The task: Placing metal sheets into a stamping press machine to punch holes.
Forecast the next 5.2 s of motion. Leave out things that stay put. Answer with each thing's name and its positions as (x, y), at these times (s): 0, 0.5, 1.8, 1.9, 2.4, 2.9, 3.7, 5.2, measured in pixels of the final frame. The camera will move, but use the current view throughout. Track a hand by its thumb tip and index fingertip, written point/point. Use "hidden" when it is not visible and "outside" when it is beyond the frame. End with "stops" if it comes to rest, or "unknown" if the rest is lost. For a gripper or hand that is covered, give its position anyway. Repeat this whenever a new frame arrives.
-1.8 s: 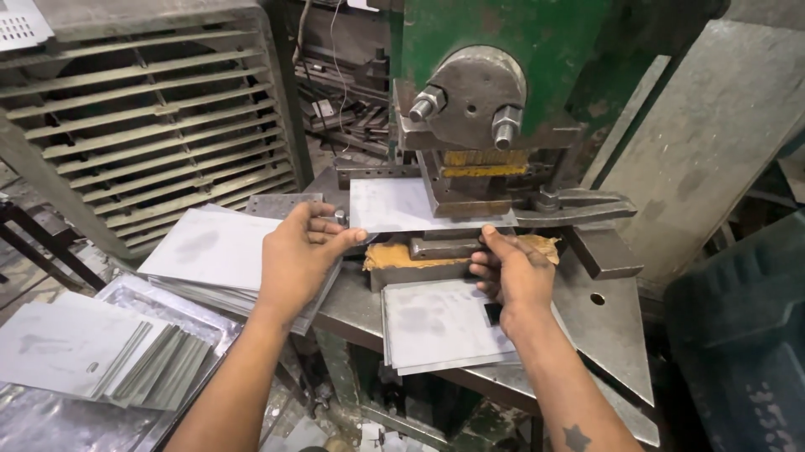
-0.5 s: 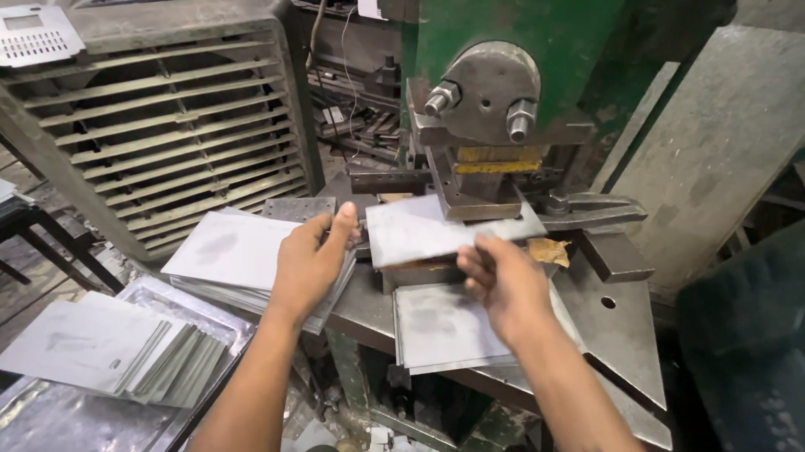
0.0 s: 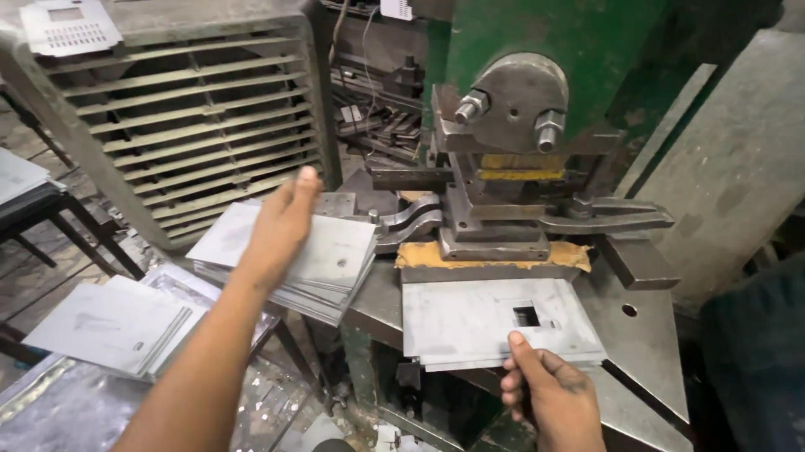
grey rectangular metal sheet: (287, 245) (367, 278) (454, 206) (454, 207) (456, 209) (455, 206) (489, 315) (488, 334)
grey rectangular metal sheet: hidden (258, 244) (258, 244) (258, 244) (258, 244) (258, 244) (258, 244) (443, 208)
left hand: (308, 172)/(323, 187) (374, 218)/(362, 211) (395, 232)/(352, 201) (395, 233)/(354, 204) (394, 236)/(355, 209) (392, 226)/(368, 204) (354, 189)/(366, 204) (379, 228)/(358, 212)
right hand: (512, 341)/(507, 364) (426, 304)/(416, 305) (505, 234)/(506, 244) (504, 235)/(506, 245) (502, 235)/(505, 246) (505, 231)/(501, 245) (521, 336)/(514, 347) (516, 238)/(512, 240)

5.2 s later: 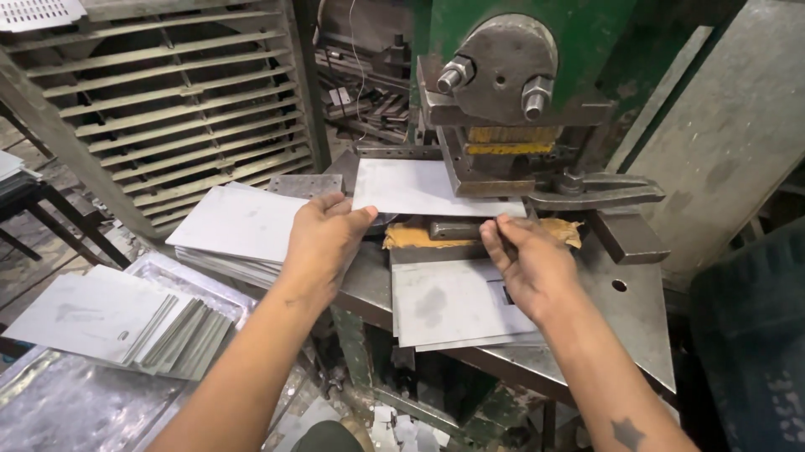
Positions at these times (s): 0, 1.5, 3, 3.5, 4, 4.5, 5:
grey rectangular metal sheet: (434, 188) (446, 191) (447, 192) (490, 281) (478, 305) stops
grey rectangular metal sheet: (249, 225) (249, 225) (249, 225) (249, 225) (263, 228) (386, 268) (422, 228)
left hand: (370, 211)/(348, 196) (375, 235)/(364, 200) (364, 233)/(366, 199) (348, 219)/(358, 199) (324, 193)/(296, 181) (353, 224)/(319, 194) (348, 230)/(345, 237)
right hand: (510, 219)/(505, 221) (511, 215)/(511, 225) (498, 210)/(486, 222) (523, 308)/(513, 312) (448, 310)/(434, 323) (462, 286)/(451, 285) (502, 252)/(493, 261)

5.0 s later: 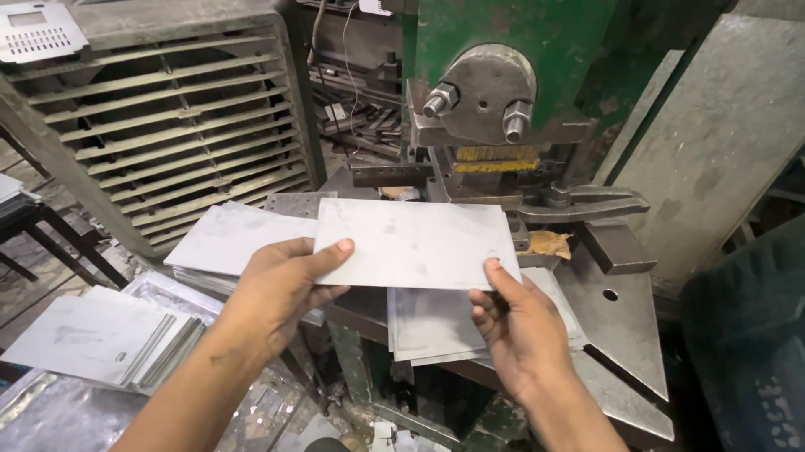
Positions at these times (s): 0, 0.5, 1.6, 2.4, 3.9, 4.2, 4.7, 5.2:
grey rectangular metal sheet: (416, 244) (282, 230) (256, 236) (257, 237) (251, 233) (223, 236) (324, 214) (434, 245)
grey rectangular metal sheet: hidden (440, 245) (442, 203) (447, 204) (467, 248) (491, 304) (486, 320) (486, 320)
left hand: (345, 247)/(342, 253) (190, 221)/(202, 231) (379, 235)/(318, 200) (385, 236)/(323, 208) (319, 247)/(292, 236) (173, 258)/(130, 277) (217, 217)/(230, 230) (342, 254)/(356, 265)
right hand: (495, 265)/(487, 274) (512, 244)/(504, 258) (497, 227)/(495, 237) (500, 231)/(501, 242) (508, 260)/(508, 267) (527, 323)/(522, 333) (492, 324)/(480, 338) (495, 299)/(485, 298)

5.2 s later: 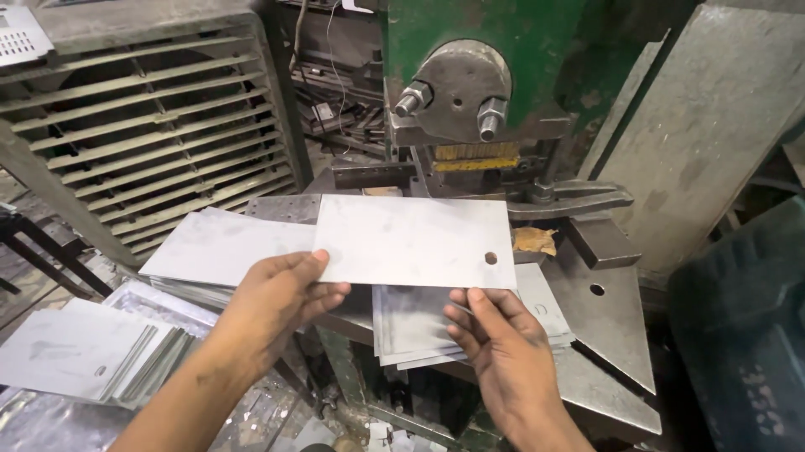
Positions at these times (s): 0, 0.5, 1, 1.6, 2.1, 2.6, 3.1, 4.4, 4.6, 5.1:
grey rectangular metal sheet: (415, 241) (420, 217) (425, 205) (431, 209) (432, 207) (432, 202) (432, 209) (475, 316) (476, 324) (476, 324)
grey rectangular metal sheet: (230, 249) (230, 249) (230, 249) (230, 249) (230, 249) (230, 249) (230, 249) (230, 249) (230, 249) (145, 271)
left hand: (323, 252)/(338, 263) (345, 238)/(349, 236) (368, 238)/(336, 226) (374, 242)/(332, 224) (376, 243)/(337, 223) (372, 235)/(347, 210) (374, 242)/(339, 200) (438, 384)/(375, 315) (374, 300)/(330, 261) (64, 276)/(69, 288)
right hand: (479, 294)/(469, 293) (480, 243)/(476, 246) (478, 223)/(476, 234) (483, 231)/(483, 244) (483, 231)/(486, 243) (484, 224)/(486, 239) (487, 222)/(483, 227) (531, 322)/(558, 303) (543, 320)/(575, 295) (542, 317)/(557, 296)

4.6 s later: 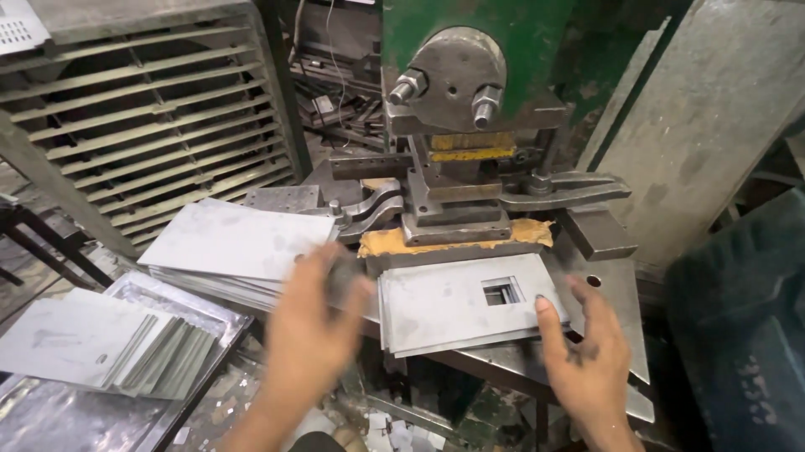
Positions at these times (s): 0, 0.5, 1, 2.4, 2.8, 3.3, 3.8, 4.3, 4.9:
grey rectangular metal sheet: (239, 241) (142, 259) (387, 235) (425, 193) (426, 191) (425, 191) (421, 184) (458, 248) (475, 302)
grey rectangular metal sheet: hidden (233, 233) (233, 233) (233, 233) (233, 233) (233, 233) (233, 233) (233, 233) (251, 241)
left hand: (368, 286)/(324, 248) (62, 264)/(68, 276) (313, 247)/(300, 245) (366, 225)/(339, 219) (367, 225)/(339, 222) (367, 226)/(337, 215) (363, 215)/(336, 185) (414, 314)/(375, 263) (261, 254)/(196, 235)
right hand: (535, 307)/(568, 283) (534, 303)/(549, 283) (443, 290)/(440, 281) (473, 216)/(478, 231) (473, 215)/(479, 232) (474, 216)/(478, 230) (472, 209)/(476, 225) (522, 285)/(519, 291) (524, 334)/(517, 352)

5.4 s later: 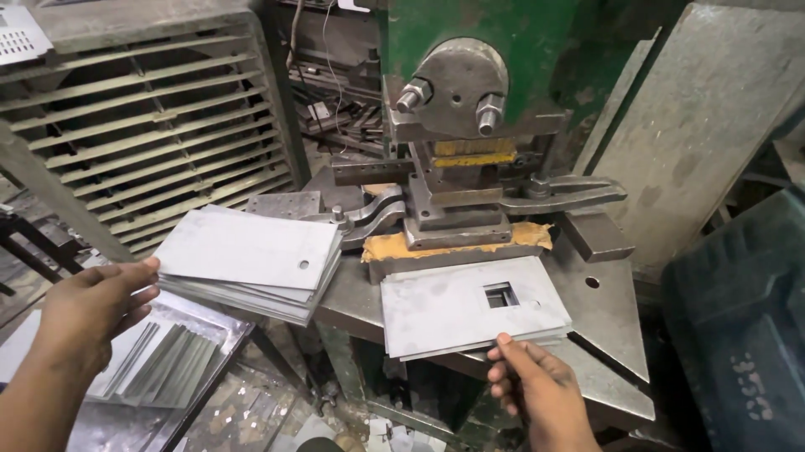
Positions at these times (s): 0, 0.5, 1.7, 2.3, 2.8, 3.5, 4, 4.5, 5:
grey rectangular metal sheet: (245, 247) (226, 248) (421, 197) (427, 201) (428, 201) (425, 193) (448, 230) (486, 304) (482, 308)
grey rectangular metal sheet: hidden hidden (247, 238) (247, 238) (247, 238) (247, 238) (247, 238) (247, 238) (225, 251)
left hand: (146, 268)/(143, 272) (112, 249)/(112, 266) (356, 230)/(330, 215) (358, 240)/(340, 217) (355, 243)/(341, 215) (322, 227)/(324, 194) unknown
right hand: (505, 340)/(497, 359) (503, 343)/(494, 362) (458, 218)/(455, 234) (466, 220)/(468, 239) (466, 220)/(468, 238) (467, 217)/(468, 235) (498, 247)/(492, 248) (539, 320)/(530, 349) (523, 333)/(512, 357)

